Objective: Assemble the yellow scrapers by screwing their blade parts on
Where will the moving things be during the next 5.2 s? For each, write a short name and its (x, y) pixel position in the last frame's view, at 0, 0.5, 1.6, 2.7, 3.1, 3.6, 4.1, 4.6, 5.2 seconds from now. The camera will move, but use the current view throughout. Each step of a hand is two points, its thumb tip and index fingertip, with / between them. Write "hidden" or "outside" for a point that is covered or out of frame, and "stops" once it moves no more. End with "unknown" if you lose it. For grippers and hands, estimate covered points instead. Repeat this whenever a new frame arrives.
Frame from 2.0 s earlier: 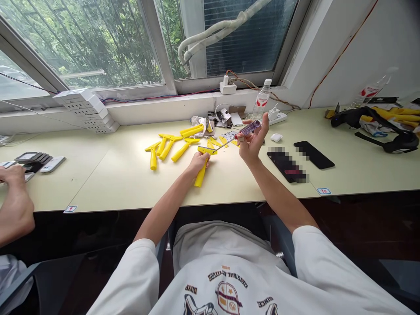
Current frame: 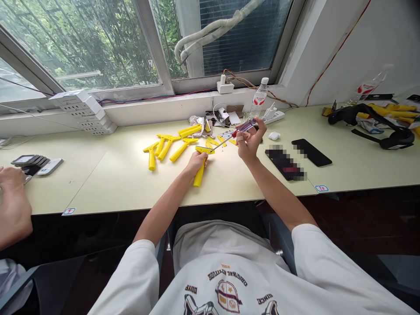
right hand: (236, 133)/(250, 112) (243, 134)/(252, 118) (245, 134)/(252, 120) (241, 135)/(250, 119) (242, 136)/(250, 117) (238, 135)/(247, 114) stops

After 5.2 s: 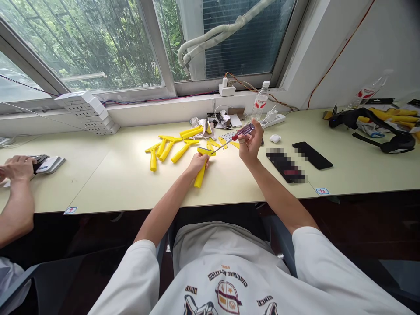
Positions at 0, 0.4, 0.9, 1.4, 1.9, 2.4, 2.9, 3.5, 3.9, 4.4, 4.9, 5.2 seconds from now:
screwdriver with purple and red handle: (236, 137) (235, 137) (240, 134) (239, 143) (238, 149) stops
left hand: (210, 158)/(207, 158) (210, 159)/(207, 158) (210, 154)/(208, 154) (208, 148)/(206, 149) (212, 154)/(210, 151) (217, 160)/(216, 157) (211, 156)/(210, 156) (210, 157)/(207, 157) (210, 158)/(208, 157) stops
right hand: (239, 138)/(249, 117) (238, 138)/(249, 118) (234, 131)/(233, 133) unknown

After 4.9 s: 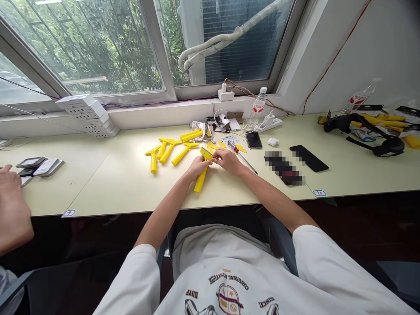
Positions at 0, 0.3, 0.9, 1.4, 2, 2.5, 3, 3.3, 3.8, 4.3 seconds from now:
left hand: (213, 164)/(211, 163) (213, 163)/(211, 161) (214, 164)/(214, 163) (213, 165)/(213, 162) (212, 165)/(209, 165) (212, 165)/(209, 166) (209, 165)/(207, 160) (208, 166)/(208, 161) (213, 165)/(212, 166) (210, 156)/(207, 160)
right hand: (214, 159)/(214, 160) (217, 152)/(218, 151) (213, 162)/(219, 161) (213, 161)/(217, 162) (213, 162)/(218, 164) (213, 162)/(216, 165) (214, 161)/(217, 164) (212, 155)/(217, 161) (212, 152)/(216, 161) (230, 151)/(227, 148)

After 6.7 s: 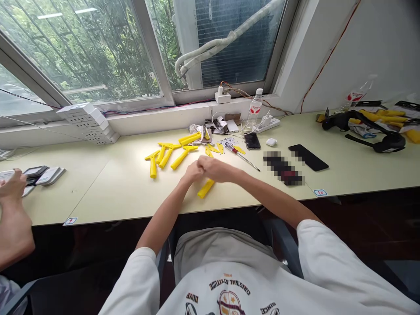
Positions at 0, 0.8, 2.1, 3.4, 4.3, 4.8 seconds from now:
yellow scraper with metal blade: (209, 182) (201, 169) (203, 172) (201, 166) stops
left hand: (213, 168)/(207, 166) (209, 164)/(208, 164) (214, 166)/(212, 167) (214, 166)/(216, 165) (212, 160)/(212, 160) (208, 160)/(209, 161)
right hand: (202, 170)/(200, 171) (220, 154)/(218, 155) (214, 160)/(214, 157) (215, 164)/(219, 162) (226, 150)/(224, 152) (211, 160)/(211, 162)

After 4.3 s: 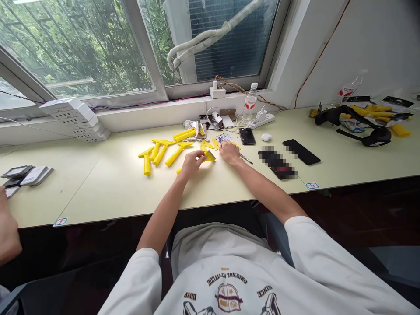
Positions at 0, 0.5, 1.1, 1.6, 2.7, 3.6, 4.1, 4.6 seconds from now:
screwdriver with purple and red handle: (232, 148) (232, 148) (232, 148) (232, 148) (232, 148) (235, 141) (229, 139) (227, 139)
right hand: (220, 147)/(219, 148) (205, 156)/(206, 158) (206, 155)/(206, 156) (206, 155)/(206, 155) (220, 146)/(221, 144) (237, 126)/(236, 132) (231, 133)/(241, 128) (228, 135)/(238, 129)

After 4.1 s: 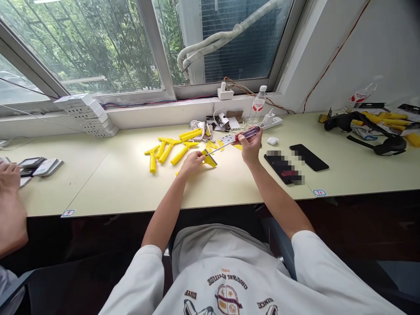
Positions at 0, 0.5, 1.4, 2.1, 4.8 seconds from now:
screwdriver with purple and red handle: (237, 140) (235, 141) (234, 143) (222, 152) (215, 144)
right hand: (238, 135)/(249, 130) (236, 136)/(247, 131) (234, 142)/(247, 135) (219, 159)/(227, 149) (217, 141)/(212, 135)

